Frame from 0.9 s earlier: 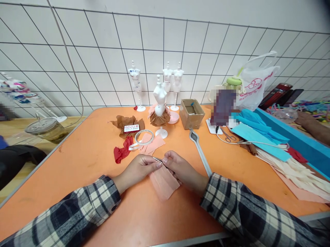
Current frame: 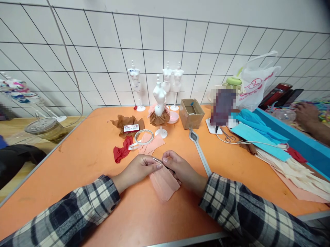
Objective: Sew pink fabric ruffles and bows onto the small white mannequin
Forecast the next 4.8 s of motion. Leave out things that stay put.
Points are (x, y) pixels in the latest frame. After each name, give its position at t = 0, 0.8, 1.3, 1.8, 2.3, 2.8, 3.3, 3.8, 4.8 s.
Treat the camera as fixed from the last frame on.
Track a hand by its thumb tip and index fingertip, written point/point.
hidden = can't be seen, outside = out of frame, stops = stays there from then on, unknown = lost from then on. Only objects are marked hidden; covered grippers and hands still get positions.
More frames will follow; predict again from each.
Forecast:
pink fabric rectangle: (164, 184) (164, 184) (164, 184) (165, 185) (165, 185) (164, 184) (164, 181) (165, 179) (163, 177)
black thread snips: (164, 165) (162, 162) (162, 162) (161, 163) (162, 163) (161, 163) (162, 161) (168, 149) (160, 151)
left hand: (163, 167)/(165, 170) (163, 167)/(165, 168) (163, 167)/(166, 168) (163, 167)/(166, 170) (164, 167)/(166, 170) (163, 167)/(166, 169) (160, 165)/(164, 165) (159, 165)/(162, 164) (142, 144)/(143, 145)
right hand: (162, 159)/(164, 162) (162, 159)/(165, 161) (161, 160)/(166, 162) (161, 160)/(165, 161) (162, 159)/(164, 162) (161, 160)/(164, 162) (162, 158)/(165, 161) (167, 152)/(166, 154) (162, 150)/(158, 146)

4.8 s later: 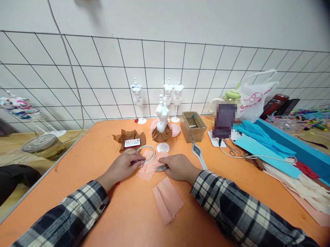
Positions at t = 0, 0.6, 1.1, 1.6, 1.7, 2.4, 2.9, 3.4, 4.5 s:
pink fabric rectangle: (168, 200) (168, 200) (168, 200) (113, 140) (107, 145) (105, 151) stops
black thread snips: (163, 167) (163, 168) (167, 168) (168, 164) (163, 171) (161, 172) (160, 169) (161, 174) hidden
white tape roll: (146, 154) (148, 156) (151, 160) (151, 160) (151, 160) (150, 154) (152, 158) (141, 148) (160, 173)
left hand: (144, 161)/(146, 161) (145, 162)/(145, 164) (144, 182)/(155, 175) (110, 153)/(113, 148) (103, 151)/(106, 145) (141, 161)/(145, 160) (142, 166)/(145, 166) (135, 157)/(137, 156) (161, 186)/(163, 188)
right hand: (165, 167)/(161, 162) (166, 169)/(162, 166) (171, 169)/(164, 166) (170, 167)/(167, 162) (166, 173)/(164, 168) (161, 176)/(159, 171) (162, 174)/(158, 166) (162, 177)/(157, 176) (164, 184)/(160, 179)

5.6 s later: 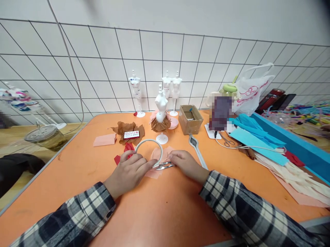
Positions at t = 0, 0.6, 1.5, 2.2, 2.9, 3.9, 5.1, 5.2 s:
black thread snips: (164, 165) (160, 169) hidden (167, 151) (170, 151) (166, 156) (182, 145) (183, 148)
white tape roll: (149, 152) (152, 155) (150, 153) (141, 144) (135, 141) (155, 154) stops
left hand: (144, 164)/(155, 162) (151, 169)/(160, 165) (155, 161)/(159, 156) (141, 149)/(143, 142) (135, 151)/(137, 143) (156, 160)/(158, 156) (154, 165)/(159, 164) (153, 164)/(157, 163)
right hand: (172, 156)/(174, 164) (168, 164)/(164, 165) (176, 158)/(169, 156) (170, 156)/(164, 151) (163, 164)/(167, 147) (169, 156)/(168, 163) (182, 148)/(183, 148) (183, 150)/(184, 148)

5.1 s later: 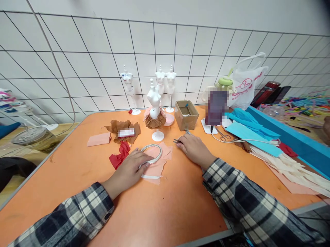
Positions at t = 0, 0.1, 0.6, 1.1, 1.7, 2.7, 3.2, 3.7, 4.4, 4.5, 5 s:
black thread snips: (178, 141) (179, 144) (187, 146) stops
white tape roll: (151, 154) (150, 152) (148, 150) (136, 143) stops
pink fabric bow piece: (154, 173) (154, 173) (154, 173) (158, 162) (160, 158) (161, 159) (161, 161) (162, 163) (162, 164) (160, 165) (165, 164)
left hand: (149, 163)/(154, 161) (148, 162)/(153, 160) (143, 159)/(148, 157) (151, 172)/(152, 164) (157, 169)/(158, 171) (159, 166)/(160, 168) (159, 166)/(161, 167) (160, 166)/(160, 166) (161, 167)/(161, 164) (162, 169)/(163, 162) (157, 165)/(160, 167)
right hand: (177, 144)/(178, 144) (179, 146)/(180, 144) (171, 164)/(157, 162) (166, 169)/(168, 168) (166, 166)/(166, 168) (167, 165)/(167, 167) (166, 164)/(166, 166) (166, 163)/(167, 165) (166, 164)/(168, 165) (165, 164)/(167, 166) (164, 169)/(159, 157)

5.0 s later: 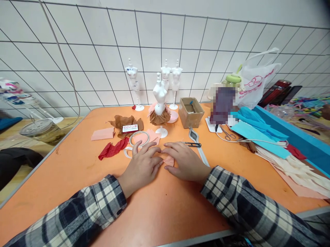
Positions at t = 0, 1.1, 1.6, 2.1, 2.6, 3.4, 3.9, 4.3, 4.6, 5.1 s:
black thread snips: (191, 144) (180, 141) (177, 139) (181, 139) stops
pink fabric bow piece: (168, 161) (163, 154) (162, 151) (164, 154) (167, 157) (169, 160) (165, 158) (171, 177) (169, 175) (164, 161)
left hand: (160, 161)/(163, 163) (159, 156)/(161, 161) (159, 155)/(160, 159) (159, 158)/(161, 164) (160, 161)/(162, 164) (162, 164)/(163, 167) (156, 157)/(161, 160) (158, 171)/(166, 174) (161, 174)/(163, 179) (159, 164)/(158, 171)
right hand: (167, 165)/(163, 153) (177, 142)/(176, 140) (180, 141)/(177, 139) (164, 164)/(170, 153) (165, 164)/(168, 138) (165, 164)/(162, 153) (168, 157)/(164, 162) (167, 169)/(168, 170) (166, 169)/(167, 170) (166, 164)/(169, 167)

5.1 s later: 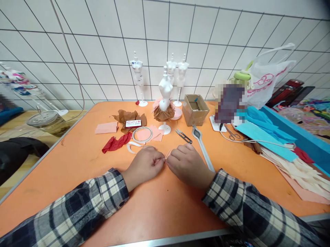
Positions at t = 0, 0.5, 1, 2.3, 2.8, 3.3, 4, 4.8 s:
pink fabric bow piece: (167, 157) (166, 146) (169, 151) (168, 158) (166, 154) (169, 153) (168, 158) (168, 158)
left hand: (162, 160)/(160, 168) (160, 150)/(161, 156) (164, 155)/(165, 161) (166, 155)/(169, 168) (168, 157)/(166, 163) (167, 154)/(167, 161) (168, 156)/(164, 158) (169, 158)/(168, 157)
right hand: (169, 161)/(172, 164) (167, 155)/(165, 156) (165, 158)/(166, 158) (167, 159)/(174, 160) (174, 150)/(171, 150) (166, 159)/(168, 155) (168, 157)/(169, 157) (168, 155)/(170, 153)

